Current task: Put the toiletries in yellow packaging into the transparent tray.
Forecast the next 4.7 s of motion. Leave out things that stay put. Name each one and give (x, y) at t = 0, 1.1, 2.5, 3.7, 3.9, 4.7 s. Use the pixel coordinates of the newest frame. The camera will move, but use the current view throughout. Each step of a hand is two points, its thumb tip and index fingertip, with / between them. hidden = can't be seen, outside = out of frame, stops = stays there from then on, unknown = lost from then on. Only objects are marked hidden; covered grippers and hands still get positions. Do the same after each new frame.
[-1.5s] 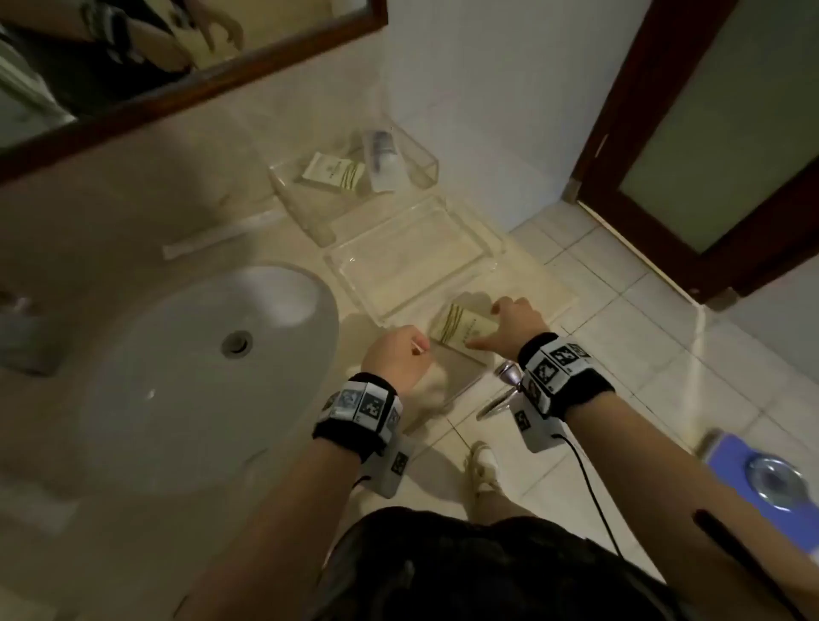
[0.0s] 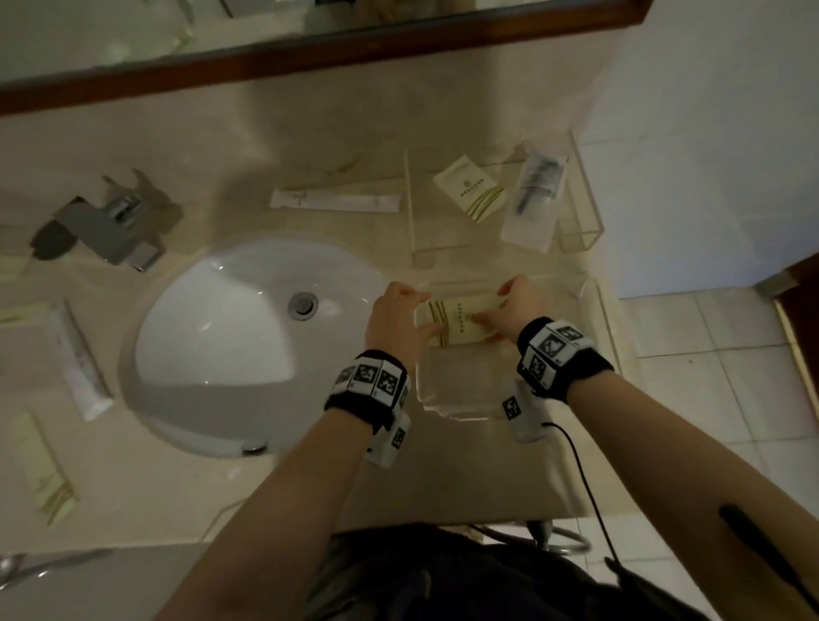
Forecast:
yellow striped sachet: (470, 188) (471, 190) (476, 358) (469, 354) stops
left hand: (445, 324)/(428, 293) (402, 275)/(399, 269) (428, 339)/(427, 319) (340, 354)/(335, 345) (247, 374)/(250, 373) outside
right hand: (467, 318)/(494, 297) (479, 217)/(492, 223) (492, 353)/(504, 351) (401, 298)/(418, 327) (281, 314)/(305, 340) outside

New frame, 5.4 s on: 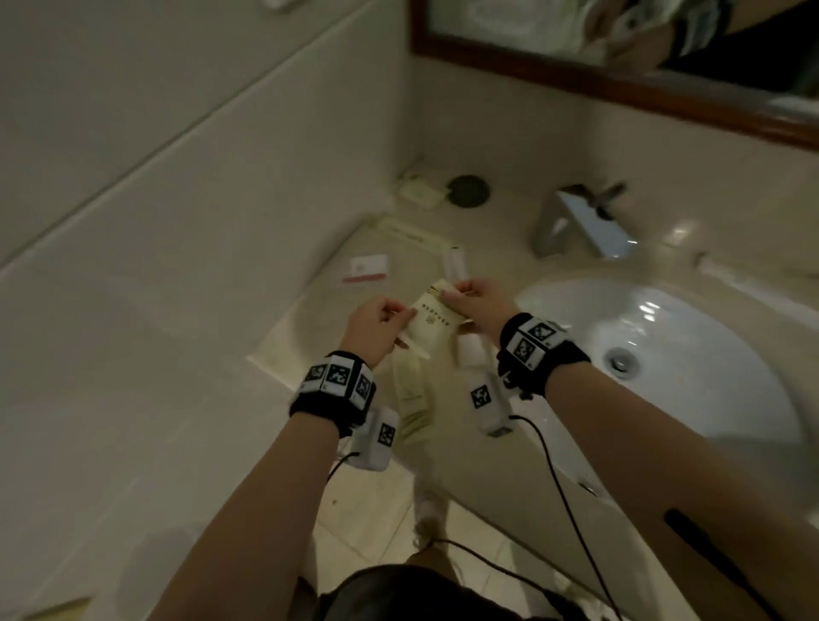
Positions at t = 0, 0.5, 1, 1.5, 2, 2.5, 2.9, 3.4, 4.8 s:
yellow striped sachet: (431, 319) outside outside outside outside stops
yellow striped sachet: (421, 191) (421, 191) (421, 191) (421, 191) (421, 191) (421, 191) (421, 191) (411, 187) outside
left hand: (412, 309)/(405, 314) outside outside outside outside (769, 394)/(756, 393) (456, 290)/(454, 293) (393, 237)/(400, 240) outside
right hand: (440, 292)/(445, 294) outside outside outside outside outside (508, 229)/(510, 249) (428, 203)/(436, 175) outside

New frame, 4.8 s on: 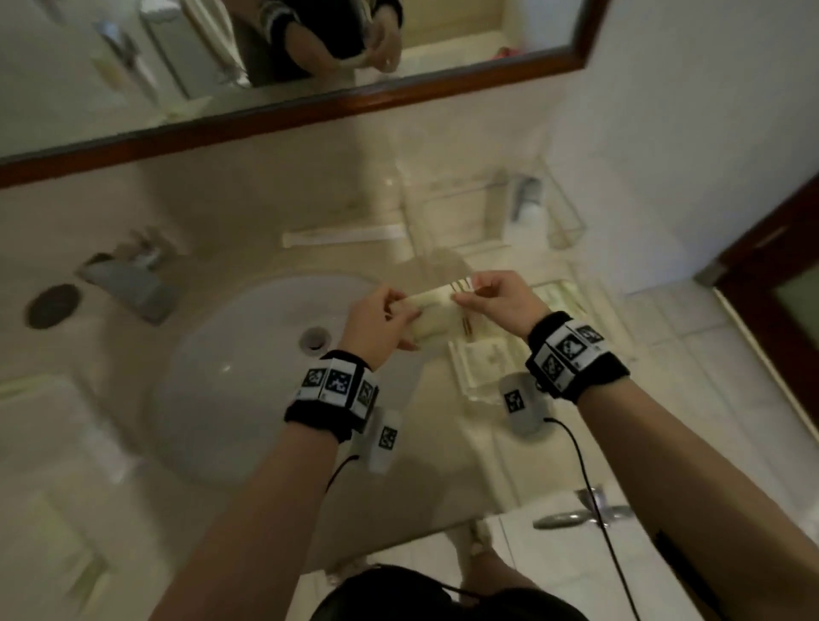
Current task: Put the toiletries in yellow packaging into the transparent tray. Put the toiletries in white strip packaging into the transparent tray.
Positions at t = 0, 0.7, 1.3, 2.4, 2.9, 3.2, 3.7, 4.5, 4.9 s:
yellow striped sachet: (438, 310) (565, 342) (565, 338) hidden hidden hidden hidden (562, 343) (562, 343)
long white strip packet: (97, 433) (97, 433) (97, 433) (97, 433) (97, 433) (97, 433) (91, 413) (479, 313) (504, 295)
left hand: (417, 309)/(409, 306) (545, 345)/(532, 305) (547, 345)/(533, 308) (287, 383)/(286, 389) (22, 534)/(33, 546) outside (14, 451)/(5, 458) (429, 310)/(427, 303) (461, 291)/(456, 293)
right hand: (451, 300)/(468, 305) (584, 321)/(591, 327) (607, 315)/(597, 307) (369, 311)/(380, 319) (81, 439)/(105, 438) (16, 466)/(41, 432) (87, 432)/(116, 425) (521, 322)/(527, 303) (565, 280)/(563, 270)

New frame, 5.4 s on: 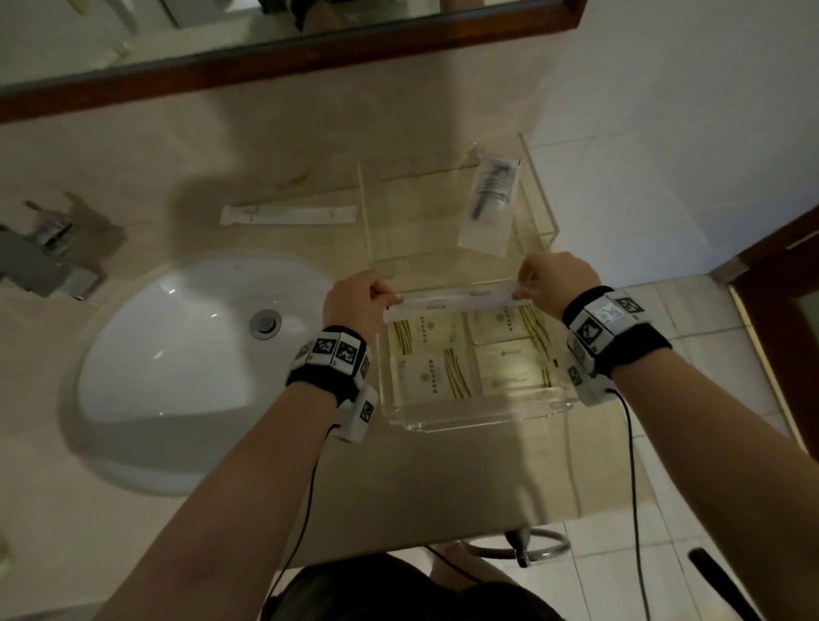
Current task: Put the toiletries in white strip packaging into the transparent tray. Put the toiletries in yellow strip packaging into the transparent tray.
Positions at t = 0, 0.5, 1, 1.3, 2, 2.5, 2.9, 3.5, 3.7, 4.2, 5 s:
long white strip packet: (289, 215) (289, 215) (289, 215) (289, 215) (287, 226) (315, 261) (442, 306) (462, 315) (463, 317) (457, 317) hidden
left hand: (399, 295)/(391, 298) (397, 298)/(387, 302) (352, 276)/(336, 269) (272, 276)/(266, 282) (207, 284)/(206, 291) (255, 260)/(234, 239) (395, 311)/(384, 303) (406, 312)/(399, 315) (406, 311)/(400, 315) (383, 306)/(358, 294) outside
right hand: (513, 290)/(523, 279) (509, 288)/(528, 282) (470, 243)/(490, 249) (330, 233)/(340, 241) (287, 238)/(317, 222) (357, 268)/(371, 255) (496, 306)/(506, 290) (518, 307)/(525, 301) (516, 306)/(528, 300) (508, 300)/(530, 281) (29, 443)/(57, 435)

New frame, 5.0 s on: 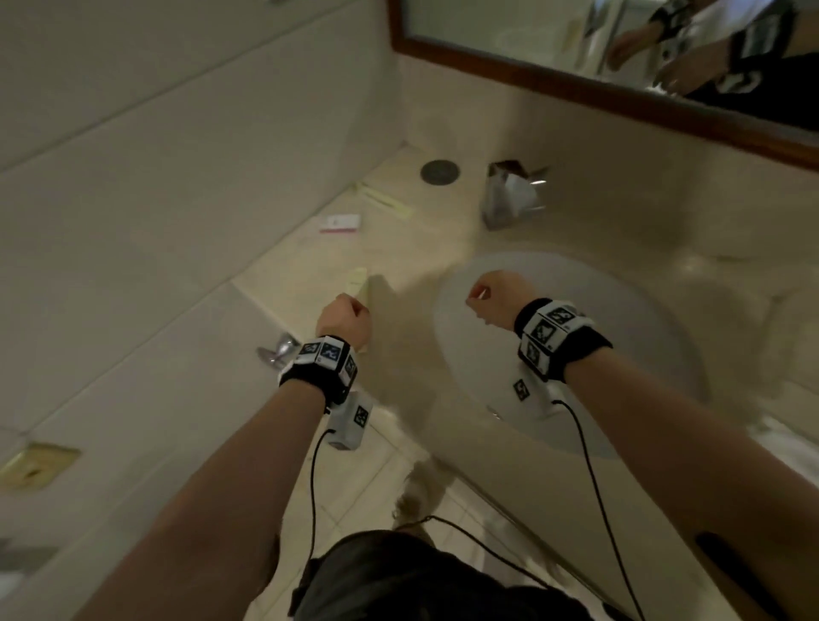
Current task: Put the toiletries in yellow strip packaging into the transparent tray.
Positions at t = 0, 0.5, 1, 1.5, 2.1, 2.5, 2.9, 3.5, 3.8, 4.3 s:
wide yellow strip packet: (357, 294) (351, 309) (414, 281) (704, 382) outside outside outside stops
left hand: (362, 309)/(360, 312) (308, 298)/(308, 302) (398, 264)/(387, 250) (650, 346)/(640, 335) (809, 480)/(793, 464) (798, 478)/(788, 457) (772, 425)/(761, 421) (453, 261)/(451, 269) (362, 221)/(359, 230) (357, 231)/(354, 238)
right hand: (468, 299)/(472, 306) (337, 315)/(365, 304) (420, 291)/(426, 290) (773, 413)/(767, 412) outside outside outside (522, 250)/(527, 278) (399, 207)/(408, 210) (387, 213)/(409, 207)

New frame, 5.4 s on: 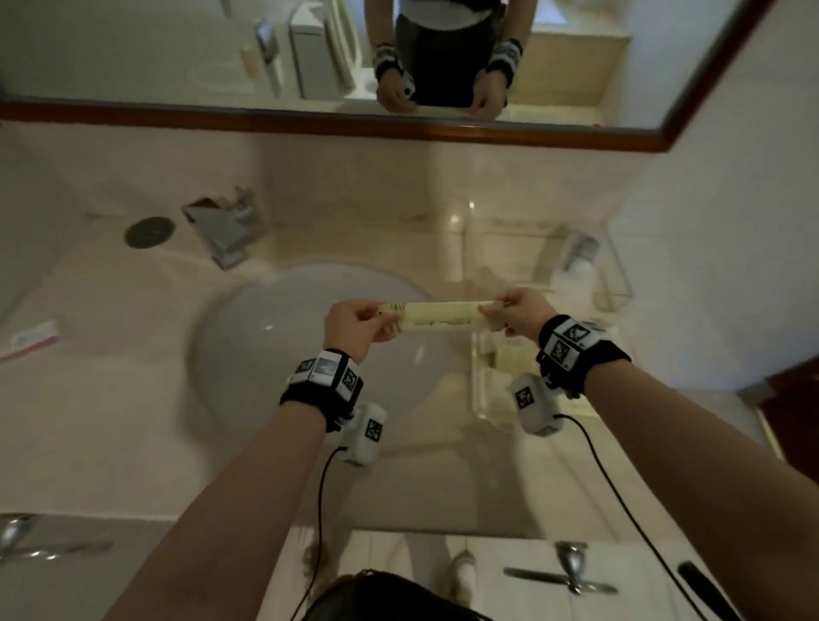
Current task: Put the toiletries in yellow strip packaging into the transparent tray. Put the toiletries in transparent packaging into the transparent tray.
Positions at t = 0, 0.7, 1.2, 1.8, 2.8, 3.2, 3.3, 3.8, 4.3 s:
narrow yellow strip packet: (440, 315) (545, 365) (542, 365) hidden hidden (529, 369) (529, 369) (529, 369) hidden
transparent toiletry packet: (577, 259) (577, 259) (577, 259) (577, 259) (577, 259) (577, 259) (581, 251) (574, 253) (510, 326)
left hand: (394, 317)/(387, 310) (513, 350)/(497, 356) (508, 355)/(492, 353) (391, 318)/(378, 321) (354, 314)/(352, 319) (451, 313)/(447, 317) (463, 318)/(459, 322) (473, 322)/(470, 325) (519, 315)/(476, 282)
right hand: (479, 306)/(486, 310) (599, 364)/(598, 362) (598, 360)/(604, 358) (457, 304)/(463, 311) (439, 268)/(445, 282) (564, 260)/(615, 262) (558, 263)/(595, 271) (570, 264)/(570, 271) (534, 344)/(538, 348)

